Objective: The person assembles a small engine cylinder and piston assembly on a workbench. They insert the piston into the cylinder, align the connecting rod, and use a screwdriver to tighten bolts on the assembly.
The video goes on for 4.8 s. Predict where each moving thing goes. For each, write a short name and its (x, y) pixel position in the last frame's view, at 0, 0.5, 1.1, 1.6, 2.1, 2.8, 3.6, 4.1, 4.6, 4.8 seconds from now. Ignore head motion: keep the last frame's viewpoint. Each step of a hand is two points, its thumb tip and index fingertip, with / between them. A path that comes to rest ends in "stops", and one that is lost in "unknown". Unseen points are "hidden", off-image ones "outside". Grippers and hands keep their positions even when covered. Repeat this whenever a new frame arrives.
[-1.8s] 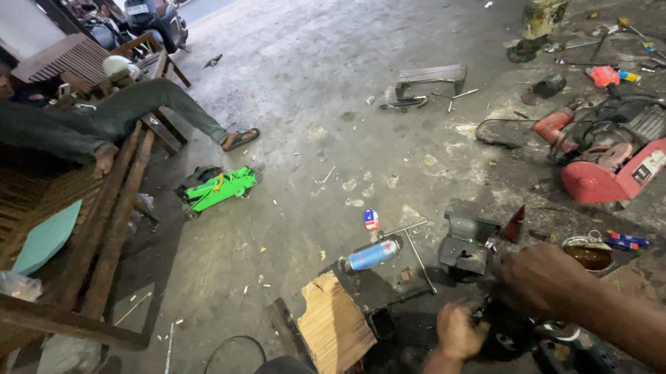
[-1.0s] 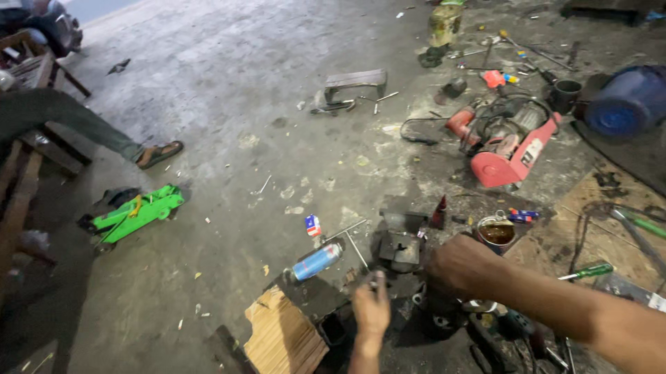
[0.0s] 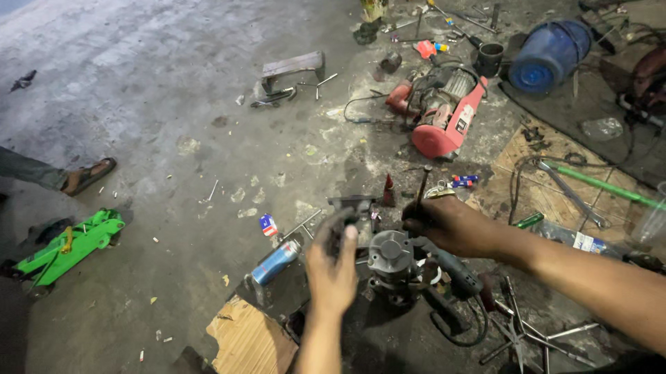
grey metal motor assembly: (392, 266) (392, 250) (397, 240) (403, 248) (403, 250) (404, 250) (414, 247) (412, 250) (410, 243) (418, 238)
dark Y-shaped socket wrench: (516, 338) (516, 338) (516, 338) (516, 338) (516, 338) (516, 338) (516, 338) (516, 338) (532, 324) (571, 315)
silver locking pliers: hidden hidden hidden hidden hidden hidden (506, 274) (513, 299) (504, 289) (504, 289)
left hand: (354, 228)/(352, 209) (377, 225)/(371, 203) (408, 209)/(404, 199) (412, 221)/(407, 213) (413, 215)/(409, 209) (413, 218)/(414, 203) (412, 231)/(411, 207) (416, 227)/(408, 209) (414, 220)/(408, 207) (413, 225)/(413, 203)
right hand: (409, 230)/(404, 220) (411, 229)/(402, 221) (411, 229)/(401, 220) (421, 244)/(408, 234) (415, 241)/(413, 237) (424, 246)/(410, 235) (463, 226)/(452, 220) (496, 278)/(486, 271) (531, 325)/(529, 316) (544, 311)/(537, 308)

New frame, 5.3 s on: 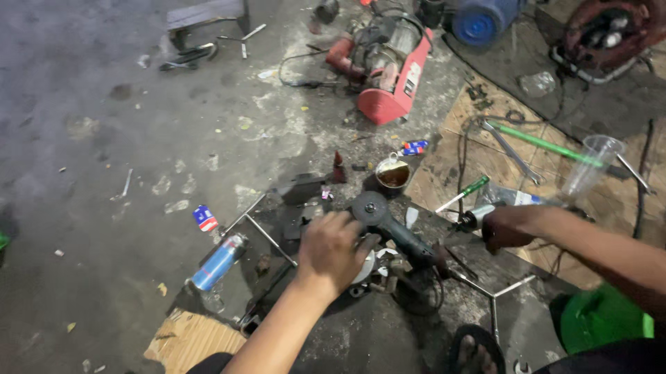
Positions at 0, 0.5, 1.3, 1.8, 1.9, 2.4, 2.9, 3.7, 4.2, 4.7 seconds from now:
grey metal motor assembly: (366, 270) (369, 282) (364, 276) (356, 280) (357, 290) (339, 293) (351, 288) (363, 286) (363, 292) (367, 293)
dark Y-shaped socket wrench: (493, 235) (331, 283) (239, 284) hidden (250, 314) hidden hidden hidden hidden hidden
left hand: (373, 242)/(365, 225) (367, 256)/(365, 232) (366, 255)/(365, 229) (370, 247)/(366, 229) (376, 246)/(373, 229) (366, 252)/(374, 219) (367, 240)/(375, 221) (374, 240)/(362, 250) (377, 252)/(375, 246) (376, 257)/(378, 231)
right hand: (491, 250)/(493, 250) (413, 222)/(405, 203) (386, 205)/(383, 174) (371, 233)/(369, 219) (395, 206)/(408, 205) (327, 248)/(361, 249) (344, 253)/(376, 254) (362, 255)/(391, 261) (347, 233)/(377, 243) (336, 270)/(363, 277)

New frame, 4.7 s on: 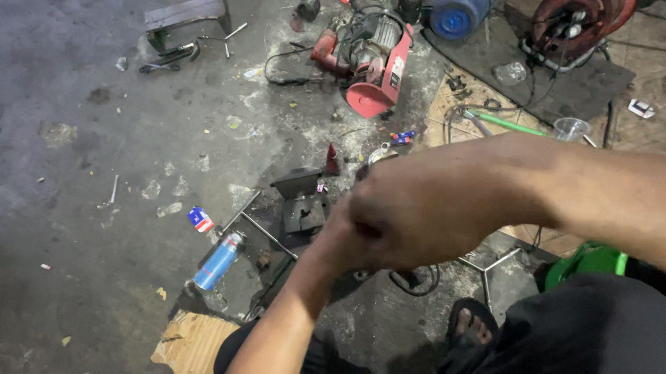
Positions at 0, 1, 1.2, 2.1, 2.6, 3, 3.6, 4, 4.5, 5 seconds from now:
grey metal motor assembly: (387, 255) (392, 255) (389, 250) (386, 254) (387, 246) (386, 240) (383, 219) (375, 230) (383, 258) (361, 264)
dark Y-shaped socket wrench: (364, 213) (361, 186) (386, 200) (391, 197) (378, 191) (385, 189) (355, 213) (352, 231) (341, 248) (329, 242)
left hand: (394, 223)/(394, 200) (395, 211)/(395, 202) (398, 215)/(394, 213) (392, 220)/(389, 201) (394, 221)/(386, 208) (380, 222)/(374, 204) (360, 236)/(353, 228) (361, 246)/(351, 235) (375, 244)/(371, 234) (340, 222)/(346, 235)
right hand: (377, 222)/(397, 228) (360, 199)/(380, 196) (400, 215)/(427, 222) (418, 234)/(376, 201) (406, 190)/(426, 180) (393, 176)/(403, 191) (350, 237)/(341, 224) (374, 230)/(339, 225) (371, 264)/(377, 245) (438, 257)/(420, 206)

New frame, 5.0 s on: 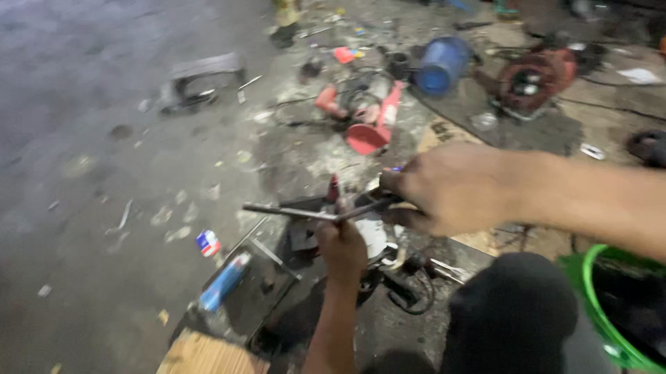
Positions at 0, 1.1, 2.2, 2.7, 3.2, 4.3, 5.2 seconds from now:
grey metal motor assembly: (373, 244) (373, 244) (373, 244) (379, 244) (386, 243) (403, 235) (386, 232)
dark Y-shaped socket wrench: (338, 216) (322, 231) hidden (331, 175) hidden (363, 178) (348, 175)
left hand: (345, 206)/(349, 220) (327, 207)/(326, 225) (371, 211)/(366, 212) (381, 207)/(377, 204) (385, 219)/(385, 211) (382, 196)/(379, 195) (371, 200)/(369, 199)
right hand: (420, 212)/(406, 180) outside/(587, 372) unknown

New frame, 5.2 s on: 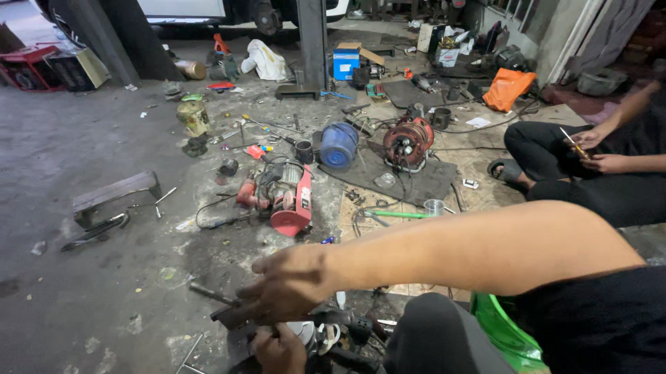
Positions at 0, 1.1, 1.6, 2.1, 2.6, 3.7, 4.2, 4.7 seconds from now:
grey metal motor assembly: (304, 338) (311, 336) (307, 335) (314, 342) (313, 335) (306, 324) (311, 320) (323, 326)
dark Y-shaped socket wrench: (241, 306) (283, 321) (273, 303) (266, 320) (261, 317) (303, 296) (336, 252) (307, 259)
left hand: (278, 315)/(278, 312) (288, 324)/(280, 320) (290, 327)/(281, 325) (292, 330)/(274, 316) (301, 329)/(275, 322) (308, 319)/(282, 306) (301, 311)/(255, 297) (317, 289)/(307, 285)
right hand: (276, 319)/(255, 318) (279, 312)/(283, 305) (295, 324)/(257, 318) (274, 319)/(280, 311) (277, 303)/(250, 328) (263, 304)/(267, 295) (319, 257)/(314, 249) (310, 260)/(309, 249)

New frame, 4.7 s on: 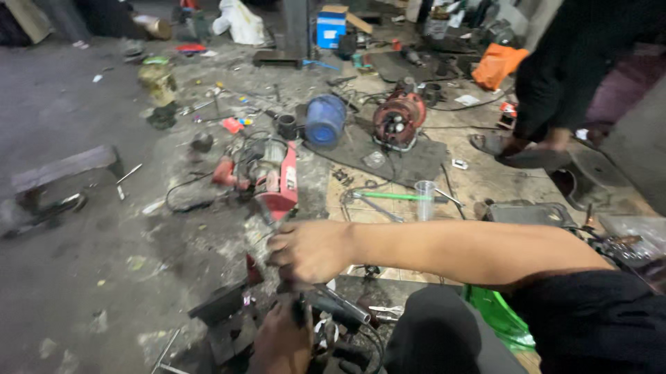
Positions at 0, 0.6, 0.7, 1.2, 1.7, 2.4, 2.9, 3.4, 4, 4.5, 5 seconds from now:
dark Y-shaped socket wrench: (297, 275) (288, 281) (289, 280) (307, 288) (442, 344) (432, 326) stops
green-handled screwdriver: hidden hidden hidden hidden (379, 250) (364, 229) (372, 224) (408, 195) (370, 270) (358, 302) (352, 311)
left hand: (309, 308)/(296, 302) (314, 311)/(299, 305) (315, 310)/(302, 304) (322, 314)/(308, 293) (221, 346)/(212, 346) (251, 306)/(241, 295) (256, 292)/(246, 294) (263, 300)/(253, 309) (270, 345)/(270, 345) (281, 342)/(285, 338) (280, 346)/(282, 339)
right hand: (304, 289)/(302, 274) (290, 310)/(297, 290) (288, 304)/(295, 289) (315, 291)/(307, 279) (434, 330)/(437, 324) (355, 251)/(352, 246) (368, 239)/(362, 233) (405, 184)/(403, 175) (385, 283)/(367, 264) (386, 303)/(362, 292) (379, 310)/(356, 297)

